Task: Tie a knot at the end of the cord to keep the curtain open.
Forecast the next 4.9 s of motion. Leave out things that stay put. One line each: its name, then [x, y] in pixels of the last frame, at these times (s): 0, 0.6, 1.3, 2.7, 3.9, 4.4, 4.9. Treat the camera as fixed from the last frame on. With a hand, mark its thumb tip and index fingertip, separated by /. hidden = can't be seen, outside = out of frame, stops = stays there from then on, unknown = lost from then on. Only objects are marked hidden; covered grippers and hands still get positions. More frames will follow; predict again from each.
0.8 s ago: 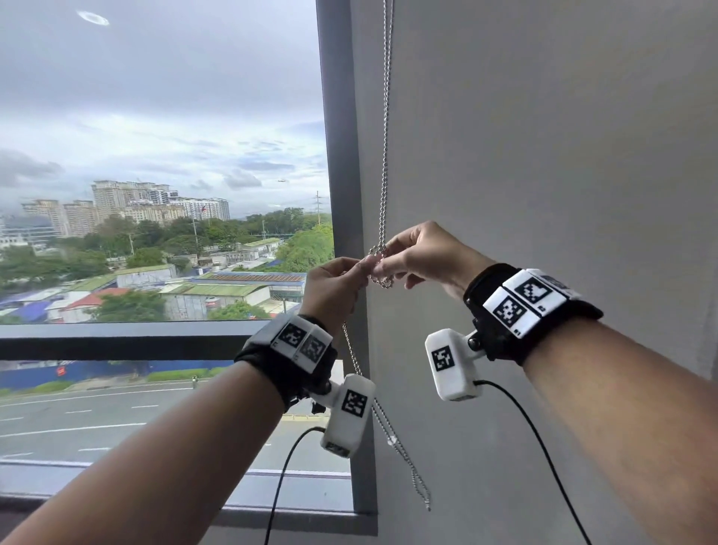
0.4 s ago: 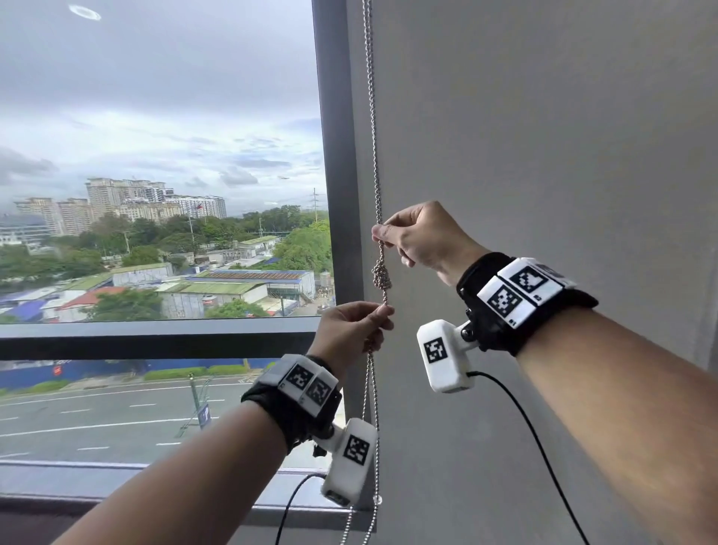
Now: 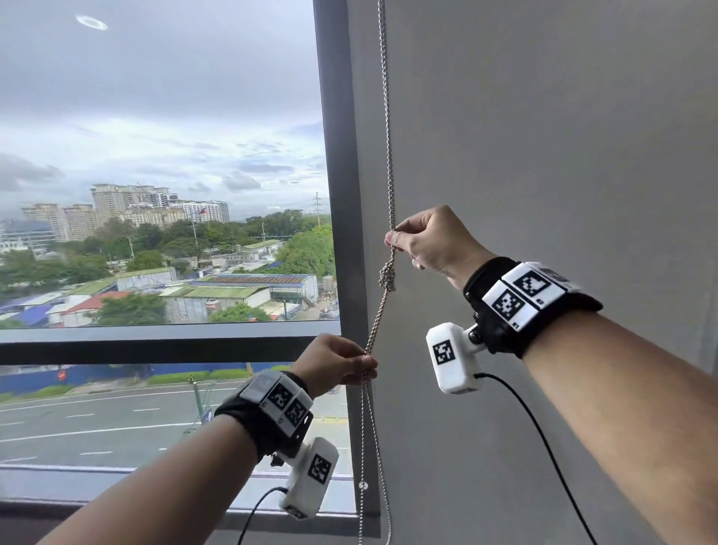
silver beaded curtain cord: [387, 276] [388, 258] [382, 251] [396, 241] [403, 258] [395, 272] [404, 277]
left hand: [372, 359]/[376, 364] [400, 205]/[400, 216] [396, 234]/[371, 220] [329, 202]/[339, 189] [391, 261]/[393, 268] [394, 289]/[408, 303] [408, 340]/[413, 343]
right hand: [385, 234]/[392, 246] [386, 234]/[381, 245] [374, 212]/[376, 212] [394, 262]/[398, 250] [389, 273]/[391, 269] [394, 281]/[397, 275] [395, 307]/[396, 307]

